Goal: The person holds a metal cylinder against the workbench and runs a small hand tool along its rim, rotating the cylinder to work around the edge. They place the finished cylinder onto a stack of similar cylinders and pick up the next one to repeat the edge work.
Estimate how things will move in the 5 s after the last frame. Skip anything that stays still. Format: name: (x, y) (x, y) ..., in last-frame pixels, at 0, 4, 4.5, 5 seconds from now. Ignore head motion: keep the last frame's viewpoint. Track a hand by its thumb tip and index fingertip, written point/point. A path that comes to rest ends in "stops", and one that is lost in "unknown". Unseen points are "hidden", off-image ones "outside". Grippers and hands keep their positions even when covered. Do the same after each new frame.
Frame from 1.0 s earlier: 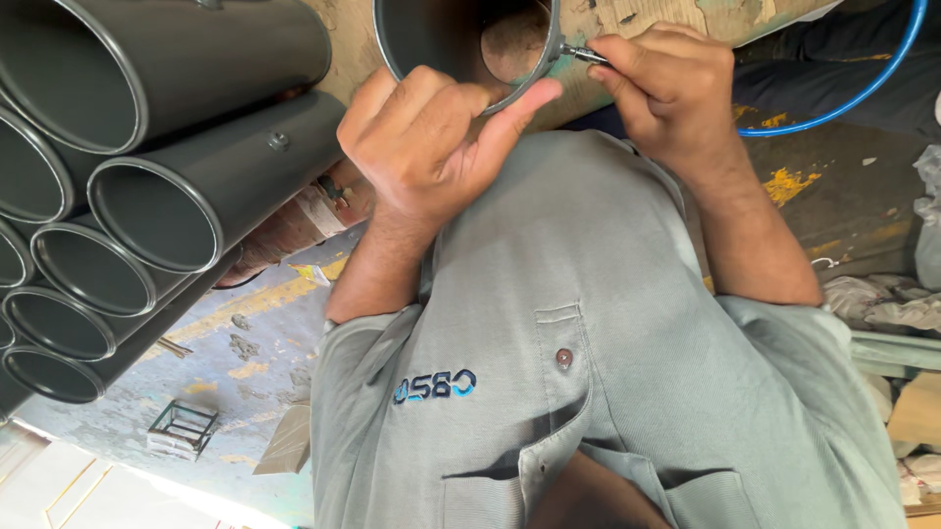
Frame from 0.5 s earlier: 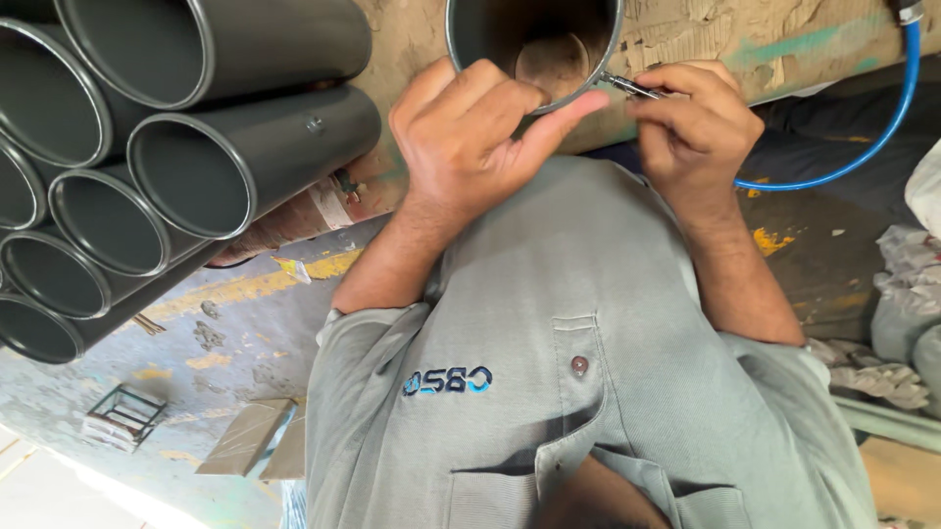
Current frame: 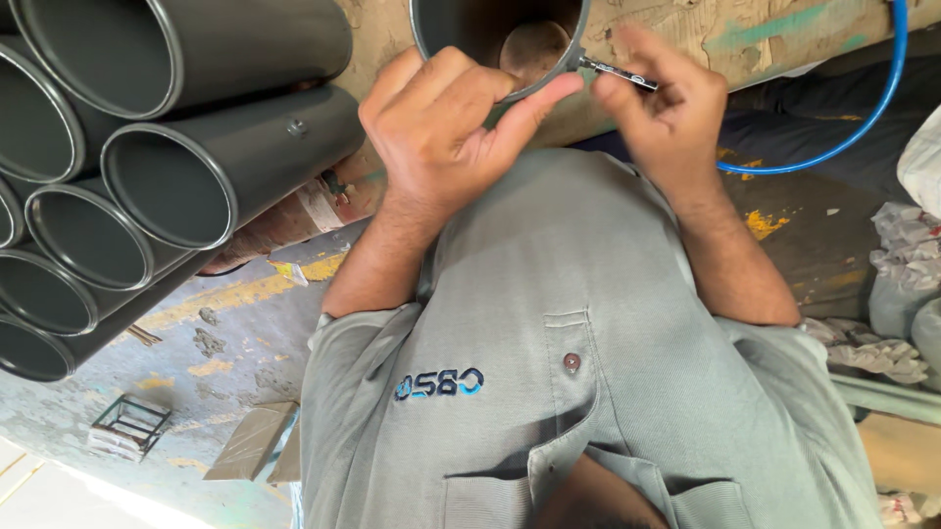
small metal hand tool: (619, 72) hidden (673, 61) (625, 76)
dark gray metal cylinder: (497, 32) outside stops
right hand: (601, 87)/(622, 40) (662, 52)/(703, 9) (656, 54)/(665, 37) (624, 81)/(622, 66)

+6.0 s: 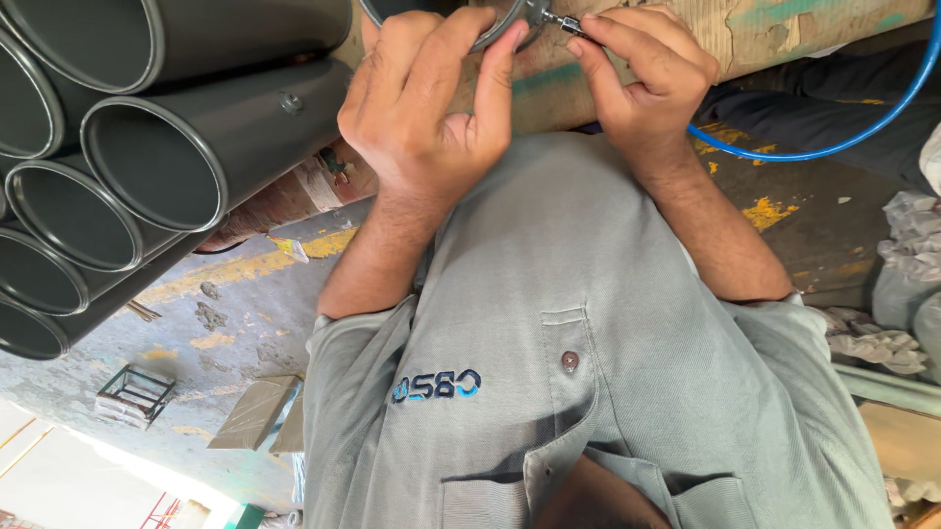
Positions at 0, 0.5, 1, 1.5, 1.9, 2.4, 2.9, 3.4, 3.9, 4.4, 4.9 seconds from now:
small metal hand tool: (576, 28) (591, 39) (581, 34) (597, 43) (588, 33) (585, 39) (603, 44) (602, 45) (601, 46) (593, 42) (592, 42)
dark gray metal cylinder: (448, 15) (457, 16) (466, 22) (467, 21) (469, 23) (471, 23) (476, 24) (474, 24) stops
left hand: (511, 27)/(482, 16) (520, 32)/(496, 5) (532, 43)/(502, 18) (535, 44)/(503, 19) (539, 47)/(508, 23) (541, 50)/(511, 26) (544, 57)/(515, 29) (541, 56)/(514, 29) (541, 55)/(511, 31) (536, 51)/(507, 28) (535, 50)/(508, 30)
right hand: (575, 42)/(591, 23) (585, 49)/(598, 24) (597, 45)/(608, 29) (599, 51)/(607, 39) (607, 41)/(609, 19) (603, 44)/(596, 56) (597, 48)/(615, 47) (594, 53)/(617, 48) (591, 53)/(615, 48) (588, 59)/(611, 39) (593, 51)/(601, 46)

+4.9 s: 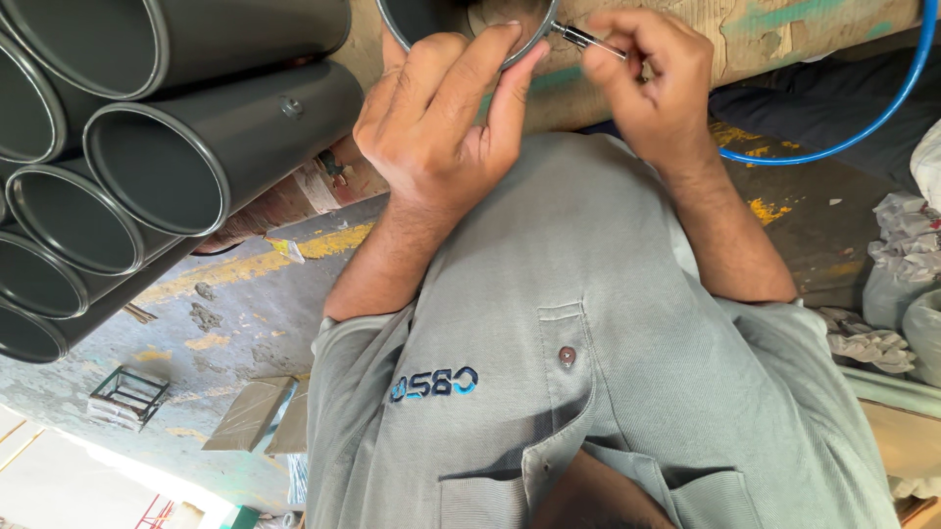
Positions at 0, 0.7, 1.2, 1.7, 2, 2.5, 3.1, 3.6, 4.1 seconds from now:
small metal hand tool: (591, 41) (570, 28) (549, 11) (560, 26) (575, 37) (586, 27) (573, 15) (596, 29) (594, 31)
dark gray metal cylinder: (468, 23) (465, 16) (472, 16) (459, 11) (469, 13) outside outside outside outside
left hand: (535, 50)/(508, 30) (534, 39)/(505, 16) outside (509, 26)/(489, 3) (535, 36)/(509, 15) (532, 9)/outside (532, 4)/outside (535, 12)/outside (538, 15)/outside
right hand: (592, 50)/(600, 45) (596, 30)/(588, 58) (574, 17)/(559, 41) (583, 40)/(567, 57) (577, 59)/(588, 32) (583, 35)/(597, 15) (583, 24)/(577, 23) (577, 26)/(578, 17) (574, 33)/(584, 9)

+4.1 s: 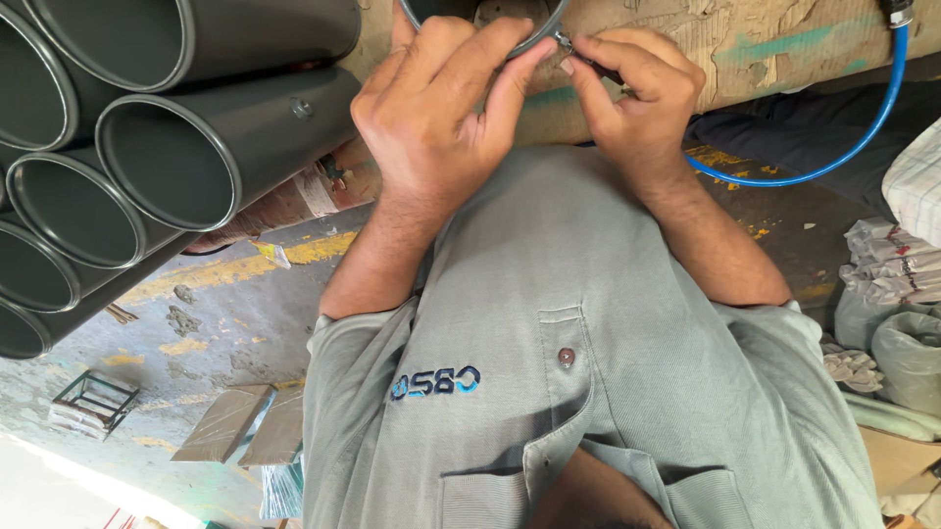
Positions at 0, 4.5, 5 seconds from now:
small metal hand tool: (591, 60) (621, 73) (588, 80)
dark gray metal cylinder: (482, 18) outside hidden
right hand: (572, 61)/(582, 40) (624, 61)/(610, 56) (583, 82)/(580, 69)

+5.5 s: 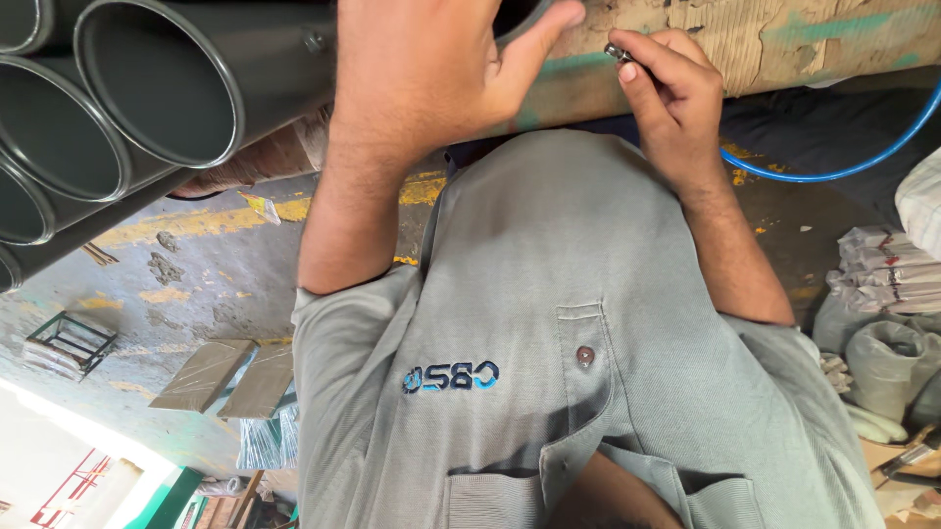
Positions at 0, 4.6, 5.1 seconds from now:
small metal hand tool: (626, 59) (603, 18) (627, 36)
right hand: (623, 66)/(619, 40) (615, 6)/(611, 40) (604, 41)/(594, 24)

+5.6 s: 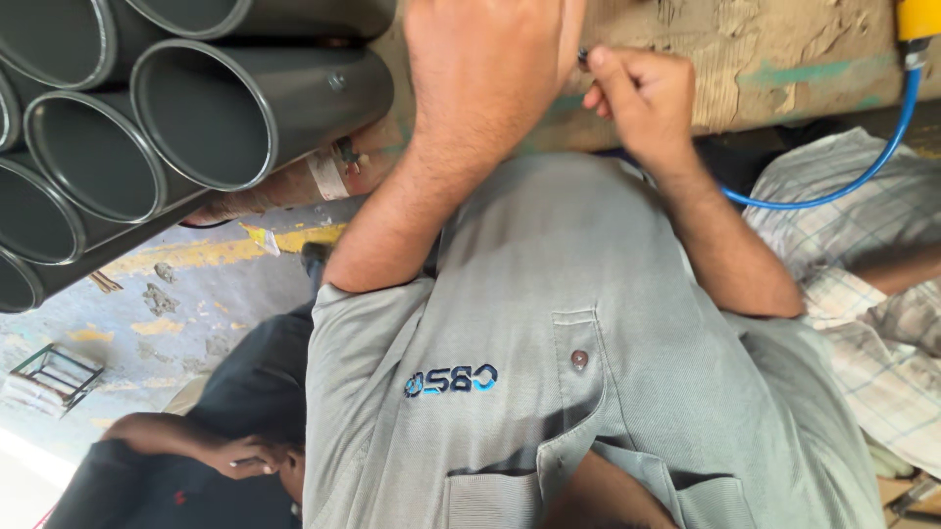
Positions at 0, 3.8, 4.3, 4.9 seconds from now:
small metal hand tool: (585, 59) (631, 171) (623, 130) (565, 87)
right hand: (590, 56)/(584, 61) (602, 147)/(616, 130) (597, 121)/(609, 97) (551, 101)/(559, 72)

